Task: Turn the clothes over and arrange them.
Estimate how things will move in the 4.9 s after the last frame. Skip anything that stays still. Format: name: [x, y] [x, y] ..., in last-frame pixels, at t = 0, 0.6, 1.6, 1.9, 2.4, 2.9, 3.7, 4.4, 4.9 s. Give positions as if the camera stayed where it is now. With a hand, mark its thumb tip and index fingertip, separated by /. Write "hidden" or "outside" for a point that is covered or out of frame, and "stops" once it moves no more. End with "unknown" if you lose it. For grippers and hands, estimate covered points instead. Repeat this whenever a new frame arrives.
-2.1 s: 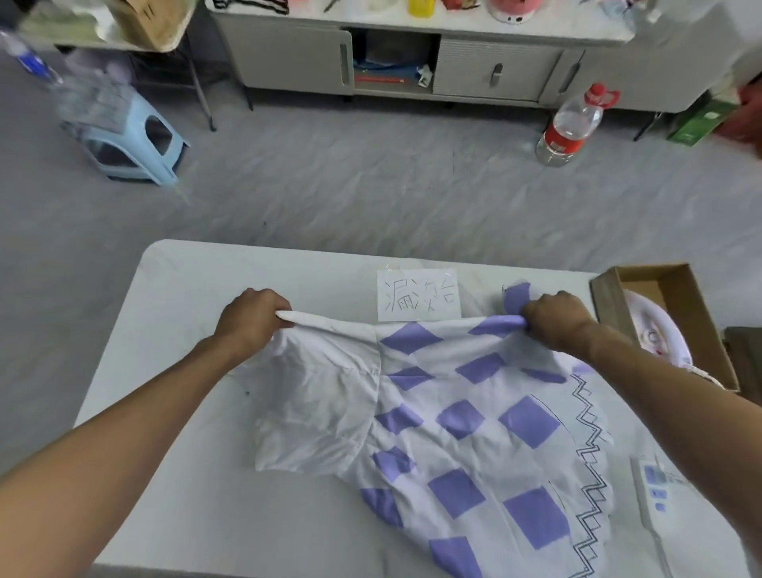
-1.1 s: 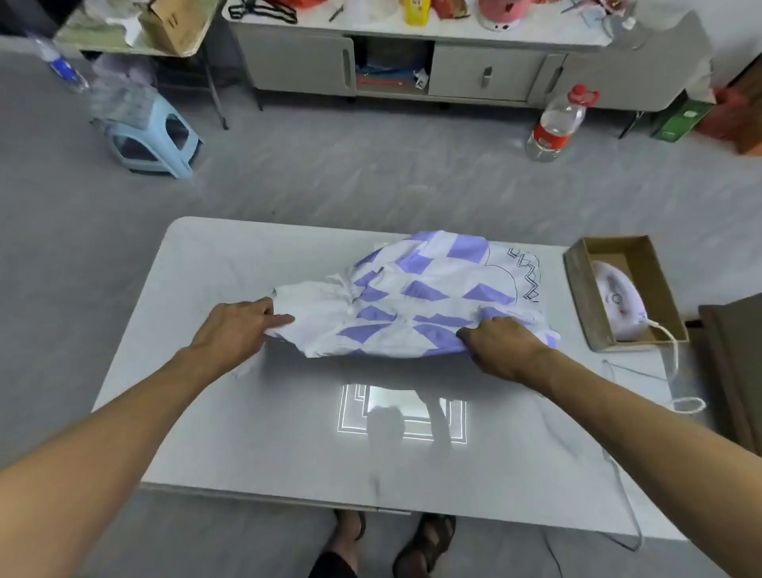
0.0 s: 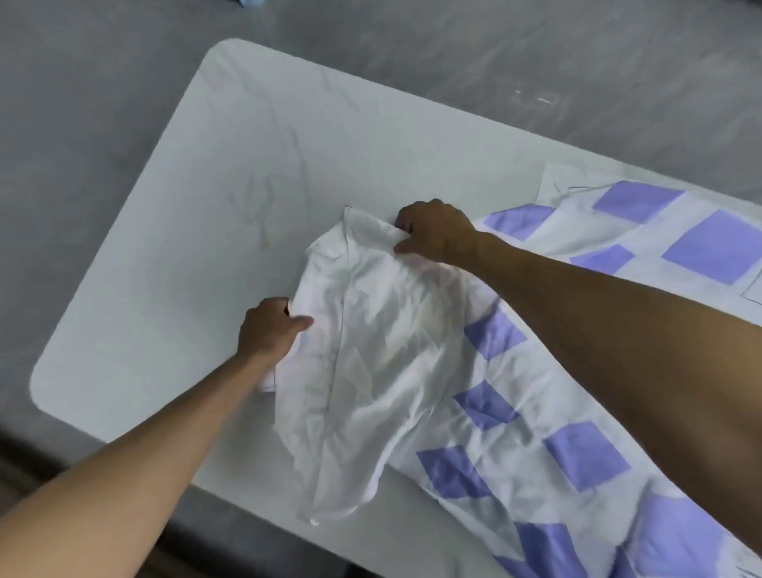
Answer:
white dress with purple diamonds: [536, 393] [561, 392] [538, 364] [524, 353] [504, 377] [507, 388] [534, 384] [537, 372] [550, 392]
left hand: [314, 315]/[296, 322] [388, 296]/[358, 279] [298, 141]/[293, 130] [285, 366]/[268, 367] [272, 400]/[290, 383] [246, 406]/[255, 416] [320, 324]/[311, 330] [307, 416]/[270, 424] [318, 432]/[315, 392]
right hand: [398, 244]/[400, 223] [432, 338]/[426, 298] [417, 229]/[416, 212] [337, 347]/[317, 315] [326, 379]/[326, 379] [324, 427]/[312, 419] [362, 401]/[362, 363] [489, 547]/[509, 472] outside/[608, 553]

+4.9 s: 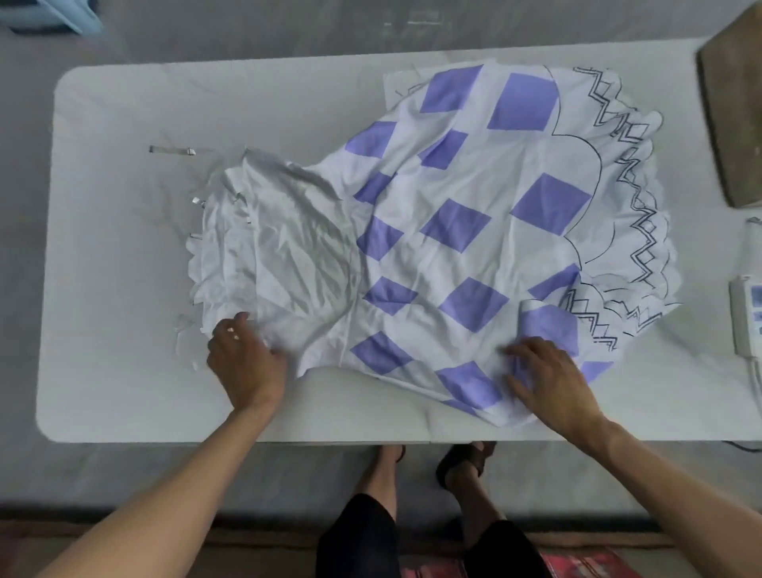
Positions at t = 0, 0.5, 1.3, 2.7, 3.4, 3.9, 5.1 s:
white dress with purple diamonds: [441, 250] [432, 245] [437, 246] [451, 267] [479, 244] [440, 279] [452, 266]
left hand: [281, 352]/[265, 323] [542, 382]/[527, 352] [542, 353]/[547, 324] [511, 96]/[487, 85] [567, 25]/[567, 7] [433, 135]/[395, 114] [481, 233]/[461, 185]
right hand: [520, 373]/[524, 349] [581, 337]/[578, 329] [664, 372]/[656, 350] [572, 145]/[579, 148] [588, 61]/[588, 51] [509, 169]/[502, 135] [552, 261]/[551, 223]

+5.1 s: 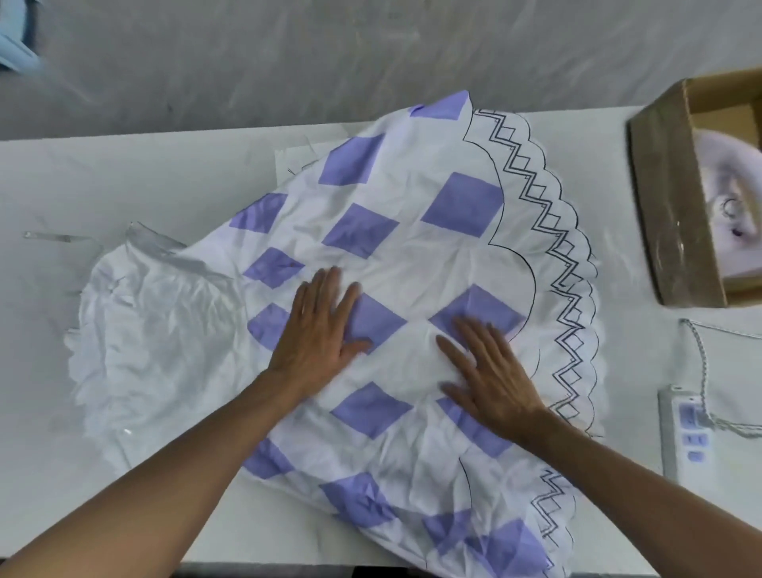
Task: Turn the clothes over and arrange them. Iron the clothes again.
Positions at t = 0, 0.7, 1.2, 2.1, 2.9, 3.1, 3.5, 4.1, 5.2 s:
white dress with purple diamonds: [363, 352] [346, 350] [364, 345] stops
lavender electric iron: [731, 209] [731, 209] [721, 217] [740, 192] [431, 279] [437, 281] [454, 276] [452, 277] [275, 271]
left hand: [367, 340]/[347, 285] [488, 351]/[477, 285] [530, 341]/[512, 271] [655, 102]/[650, 46] [403, 239]/[396, 225] [408, 240]/[404, 225] [425, 238]/[420, 221] [423, 239]/[417, 223] [242, 285]/[216, 254]
right hand: [443, 377]/[444, 331] [602, 345]/[593, 310] [756, 197]/[759, 216] outside [421, 290]/[408, 212] [424, 293]/[416, 212] [435, 285]/[434, 204] [432, 285]/[430, 203] [242, 245]/[262, 230]

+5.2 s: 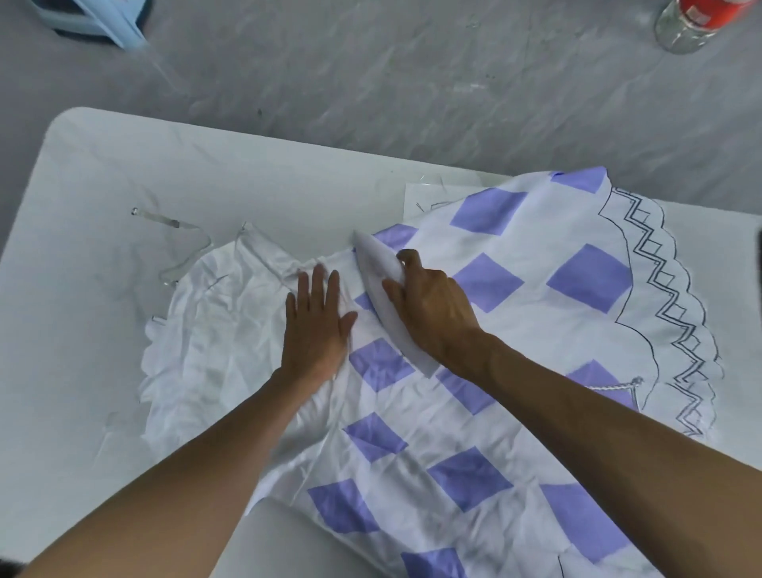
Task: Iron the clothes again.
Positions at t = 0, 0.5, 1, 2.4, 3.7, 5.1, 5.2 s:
white dress with purple diamonds: [452, 381] [452, 381] [452, 381] [452, 381] [436, 400] [431, 410] [431, 410]
lavender electric iron: [395, 304] [378, 300] [366, 302] [489, 268] [503, 313] [451, 304] [468, 283]
left hand: [351, 310]/[329, 272] [338, 309]/[320, 270] [327, 312]/[317, 271] [353, 314]/[333, 273] [342, 462]/[337, 493] [418, 358]/[365, 287] [419, 359]/[365, 287]
right hand: [390, 276]/[403, 262] [383, 275]/[384, 243] [368, 284]/[367, 250] [494, 240]/[498, 211] [505, 287]/[508, 255] [456, 273]/[444, 240] [475, 259]/[467, 226]

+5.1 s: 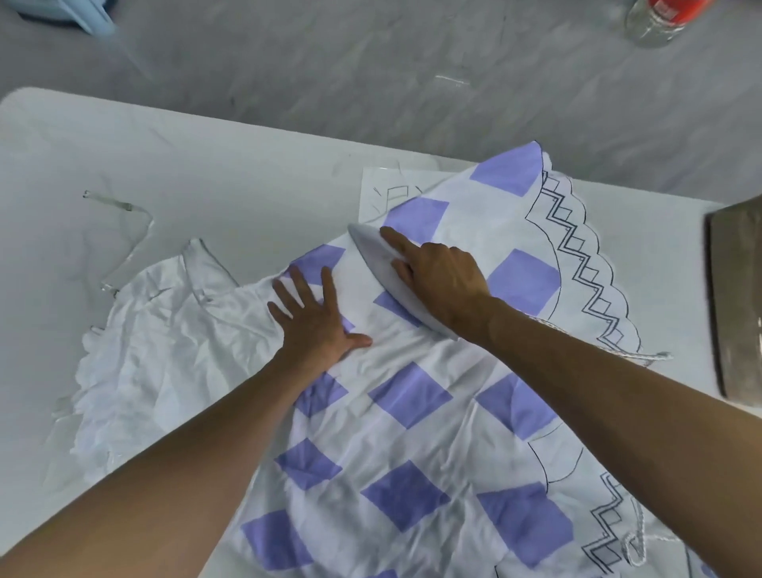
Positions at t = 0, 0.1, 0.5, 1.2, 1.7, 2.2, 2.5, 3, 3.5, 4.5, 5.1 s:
lavender electric iron: [399, 280] [416, 260] [486, 226] [533, 229] [608, 261] [579, 266] [504, 251] [597, 225] [522, 253] [377, 276] [314, 299]
left hand: [373, 337]/[320, 266] [374, 338]/[320, 267] [368, 337]/[340, 265] [433, 355]/[442, 321] [490, 409]/[512, 387] [486, 300]/[468, 272] [449, 294]/[422, 228] [448, 293]/[419, 227] [446, 295]/[420, 227] [273, 318]/[263, 273] [290, 334]/[251, 279]
right hand: [402, 249]/[392, 217] [422, 235]/[416, 203] [490, 199]/[492, 173] [547, 201]/[550, 172] [623, 235]/[630, 202] [583, 240]/[579, 205] [504, 227]/[497, 193] [613, 193]/[619, 163] [529, 226]/[527, 194] [378, 263]/[386, 242] [315, 282]/[321, 250]

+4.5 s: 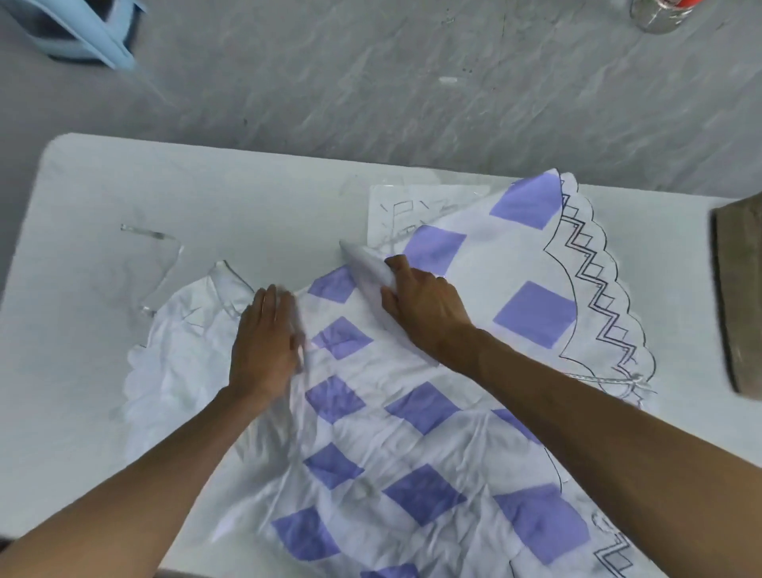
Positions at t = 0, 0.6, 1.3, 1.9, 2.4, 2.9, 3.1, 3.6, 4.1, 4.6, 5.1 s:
lavender electric iron: [383, 296] [327, 319] [422, 282] [498, 248] [579, 236] [469, 327] [400, 375] [317, 405] [356, 402] [328, 394] [296, 389]
left hand: [291, 336]/[280, 295] [308, 350]/[269, 300] [311, 342]/[269, 294] [413, 336]/[379, 268] [414, 335]/[381, 264] [337, 399]/[329, 351] [331, 413]/[319, 344] [298, 414]/[287, 336] [298, 414]/[275, 334] [291, 412]/[276, 333] [292, 411]/[276, 332]
right hand: [383, 284]/[390, 263] [326, 304]/[331, 273] [425, 257]/[433, 237] [507, 217]/[518, 205] [590, 204]/[600, 199] [464, 301]/[470, 279] [401, 348]/[407, 321] [321, 390]/[332, 351] [356, 383]/[358, 343] [337, 373]/[337, 335] [301, 371]/[305, 334]

